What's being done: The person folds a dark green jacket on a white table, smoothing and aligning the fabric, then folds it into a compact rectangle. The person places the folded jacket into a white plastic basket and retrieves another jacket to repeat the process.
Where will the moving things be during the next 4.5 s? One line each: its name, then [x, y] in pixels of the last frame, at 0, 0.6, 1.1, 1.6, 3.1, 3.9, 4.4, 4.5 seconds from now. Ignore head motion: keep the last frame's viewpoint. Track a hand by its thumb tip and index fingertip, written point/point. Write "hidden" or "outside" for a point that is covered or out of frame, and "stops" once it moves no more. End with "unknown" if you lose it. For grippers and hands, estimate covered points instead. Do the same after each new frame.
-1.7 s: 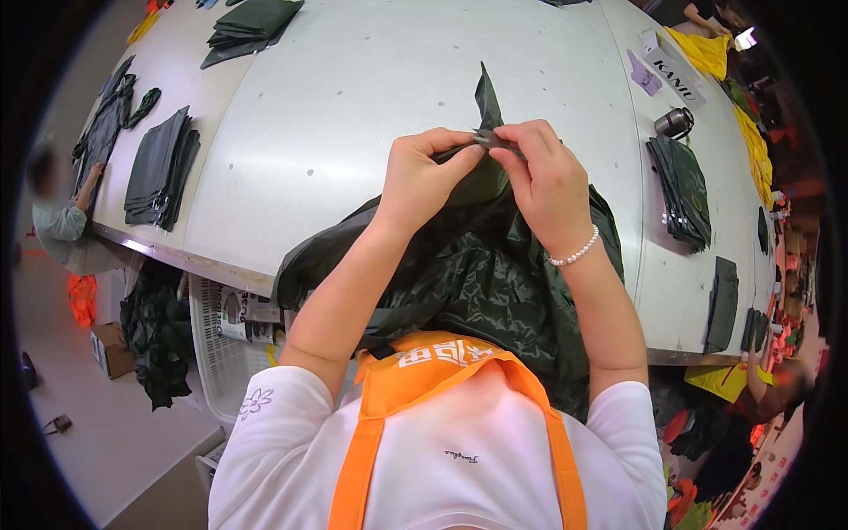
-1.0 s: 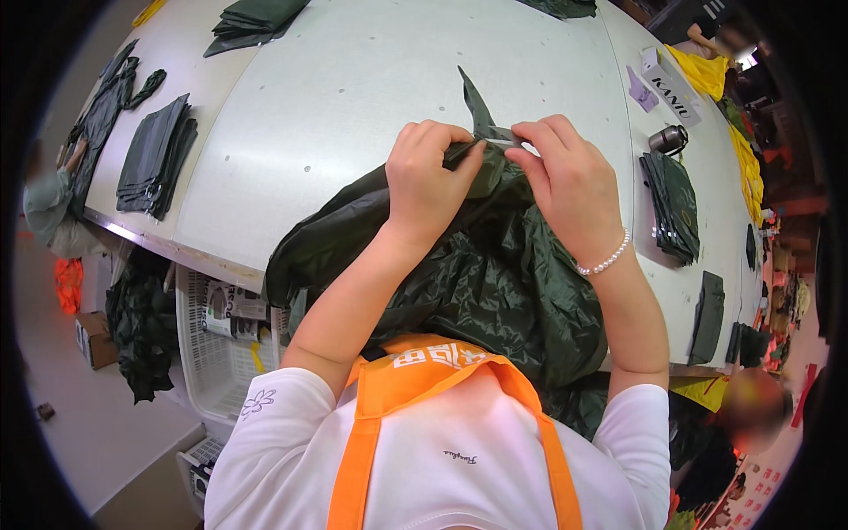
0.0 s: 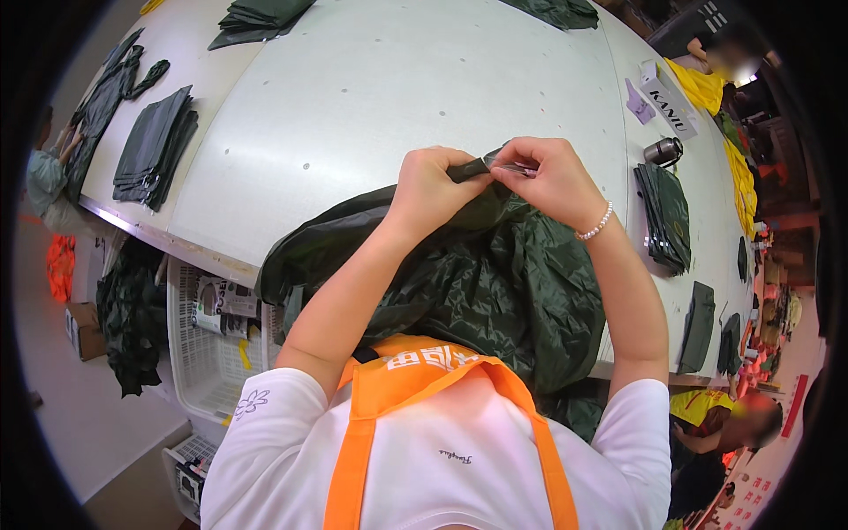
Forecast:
dark green jacket: [464, 278] [468, 275] [469, 278] [469, 277] [470, 278] [472, 278] [479, 273] [487, 279]
small thread snips: [517, 167] [517, 170] hidden hidden [511, 177] [530, 170] [542, 165] [531, 180]
left hand: [484, 177]/[479, 169] [491, 180]/[487, 170] [488, 180]/[483, 171] [489, 182]/[484, 170] [494, 185]/[491, 175] stops
right hand: [500, 171]/[501, 168] [525, 166]/[525, 167] [517, 185]/[523, 184] [519, 181]/[518, 185] [522, 182]/[539, 179] [524, 182]/[542, 184] [524, 181]/[536, 164] [517, 191]/[519, 171]

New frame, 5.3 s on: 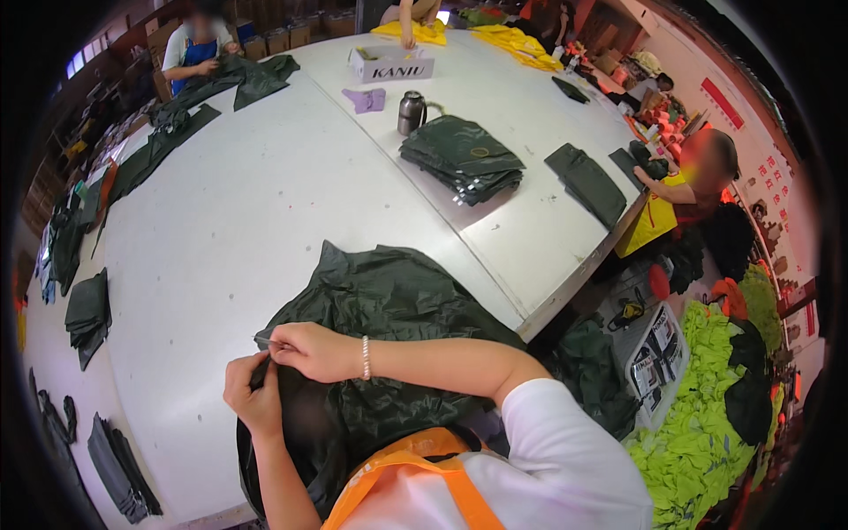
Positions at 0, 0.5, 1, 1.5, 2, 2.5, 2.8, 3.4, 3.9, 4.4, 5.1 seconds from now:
dark green jacket: [378, 325] [336, 358] [353, 345] [367, 322] [364, 312] [365, 311] [359, 312] [333, 349] [386, 511] [555, 494] [311, 502]
small thread snips: hidden hidden [378, 233] [391, 198] [389, 201] [394, 201] [420, 211] [496, 233] stops
left hand: [271, 359]/[264, 355] [206, 320]/[167, 318] [356, 251]/[314, 221] [359, 225]/[360, 226] [359, 222]/[363, 225] [358, 218]/[363, 223] [317, 226]/[304, 217] [375, 313]/[366, 322] outside/[452, 525] outside unknown
right hand: [279, 359]/[282, 355] [409, 271]/[404, 264] [372, 238]/[379, 236] [381, 217]/[384, 203] [380, 217]/[382, 207] [386, 216]/[388, 205] [420, 219]/[426, 216] [408, 318]/[401, 313] [357, 377]/[348, 351] [702, 359]/[700, 341] unknown

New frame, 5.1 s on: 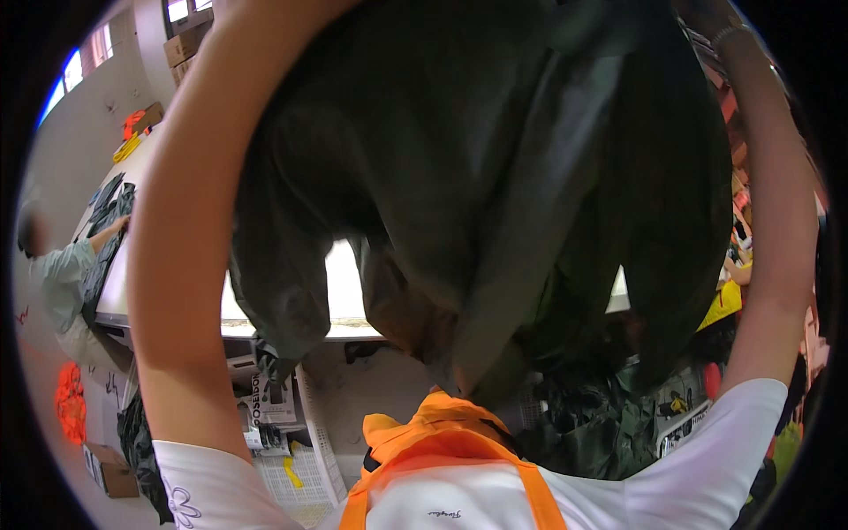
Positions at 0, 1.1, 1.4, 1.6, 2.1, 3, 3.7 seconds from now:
dark green jacket: [484, 185] [422, 202] [417, 203] [418, 211] [420, 207] [438, 219] [453, 214]
left hand: outside [376, 317]/[357, 293] [357, 281]/[345, 265] [356, 272]/[352, 269] [334, 263]/[348, 257] [413, 300]/[425, 304] [408, 290]/[431, 291]
right hand: outside [480, 297]/[482, 272] [487, 242]/[488, 221] [425, 272]/[422, 265] [368, 253]/[354, 262] [442, 269]/[452, 262] [422, 269]/[430, 271]

